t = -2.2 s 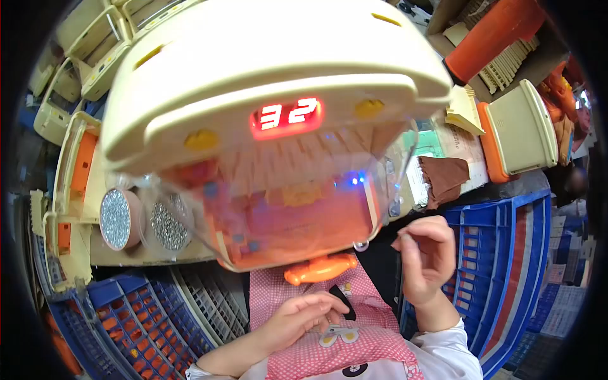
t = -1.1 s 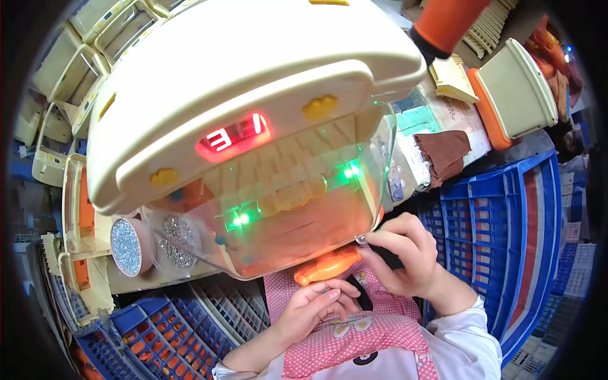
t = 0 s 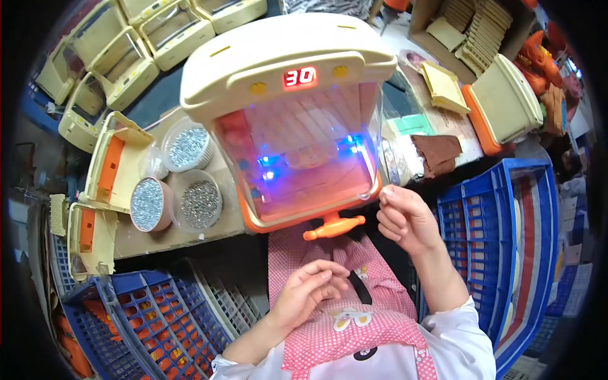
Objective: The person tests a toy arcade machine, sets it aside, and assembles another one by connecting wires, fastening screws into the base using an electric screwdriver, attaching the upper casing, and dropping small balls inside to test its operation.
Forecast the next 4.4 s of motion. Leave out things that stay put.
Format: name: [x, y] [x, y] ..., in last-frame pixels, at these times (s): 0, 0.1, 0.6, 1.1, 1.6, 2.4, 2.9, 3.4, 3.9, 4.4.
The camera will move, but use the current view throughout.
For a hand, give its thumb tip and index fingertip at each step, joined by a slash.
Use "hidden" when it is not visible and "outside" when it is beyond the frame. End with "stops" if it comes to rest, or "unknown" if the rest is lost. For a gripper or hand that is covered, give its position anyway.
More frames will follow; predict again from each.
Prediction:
small pink ball: hidden hidden [334, 252] [335, 195] [334, 129] [334, 129] [334, 129] [334, 129] [334, 129] hidden
small blue ball: hidden hidden [327, 260] hidden hidden [341, 250] [362, 194] [353, 175] [353, 175] hidden
left hand: [326, 273]/[341, 269] [323, 266]/[337, 260] [327, 248]/[350, 239] [341, 248]/[365, 226] [347, 251]/[371, 219] [331, 240]/[359, 211] [296, 260]/[287, 224] [296, 226]/[234, 175] [296, 228]/[233, 176] [300, 224]/[238, 177]
right hand: [386, 194]/[386, 207] [386, 212]/[389, 216] [366, 221]/[367, 210] [352, 260]/[348, 254] [354, 259]/[353, 248] [344, 253]/[344, 244] [369, 196]/[371, 192] [357, 193]/[365, 191] [396, 123]/[402, 78] [363, 22]/[334, 12]

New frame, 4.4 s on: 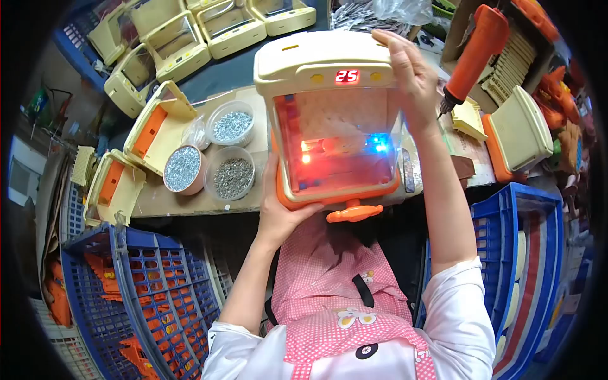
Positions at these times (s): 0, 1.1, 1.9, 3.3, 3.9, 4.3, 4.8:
left hand: [322, 207]/[276, 156] [263, 137]/[246, 114] [307, 147]/[270, 111] [317, 204]/[276, 152] stops
right hand: [395, 45]/[375, 35] [397, 46]/[377, 38] [398, 46]/[378, 37] [361, 149]/[393, 106] [364, 147]/[395, 110] [364, 147]/[396, 109] [420, 95]/[423, 62]

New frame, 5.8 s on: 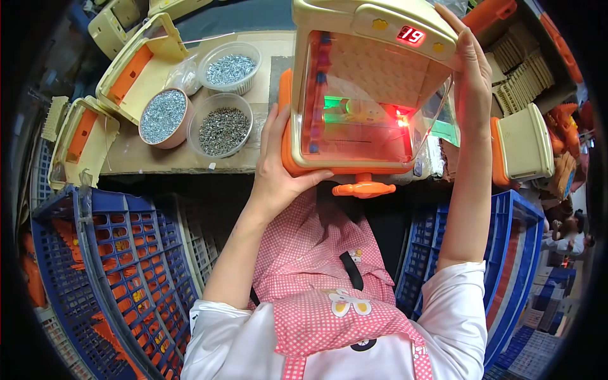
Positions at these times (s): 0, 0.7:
right hand: [508, 70]/[484, 31] [436, 46]/[443, 16]

